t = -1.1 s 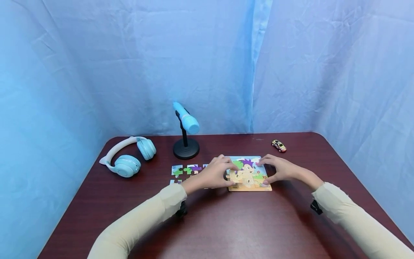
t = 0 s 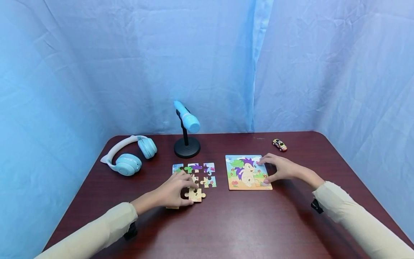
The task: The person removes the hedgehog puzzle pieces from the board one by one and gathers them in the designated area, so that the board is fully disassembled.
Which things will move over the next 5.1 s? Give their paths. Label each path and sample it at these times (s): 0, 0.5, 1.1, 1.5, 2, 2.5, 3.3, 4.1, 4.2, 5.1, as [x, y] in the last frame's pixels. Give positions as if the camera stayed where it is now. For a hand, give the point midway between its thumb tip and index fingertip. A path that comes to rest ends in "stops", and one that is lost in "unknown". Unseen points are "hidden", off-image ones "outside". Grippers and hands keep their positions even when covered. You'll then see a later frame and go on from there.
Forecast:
green and orange corner puzzle piece: [260, 180] [260, 180] [260, 180] [260, 180] [260, 180] [260, 180] [262, 179] [262, 179] [262, 178] [219, 182]
left hand: [200, 195] [196, 199] [201, 194] [228, 183] [258, 180] [264, 179] [266, 178] [264, 179] [262, 178] [223, 181]

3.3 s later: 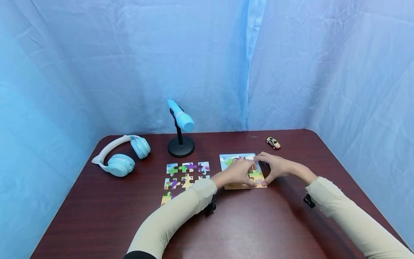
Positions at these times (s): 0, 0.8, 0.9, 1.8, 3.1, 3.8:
green and orange corner puzzle piece: [256, 177] [257, 177] [256, 176] [214, 182] [205, 198] [207, 198]
left hand: [260, 176] [258, 177] [256, 177] [218, 180] [209, 196] [210, 197]

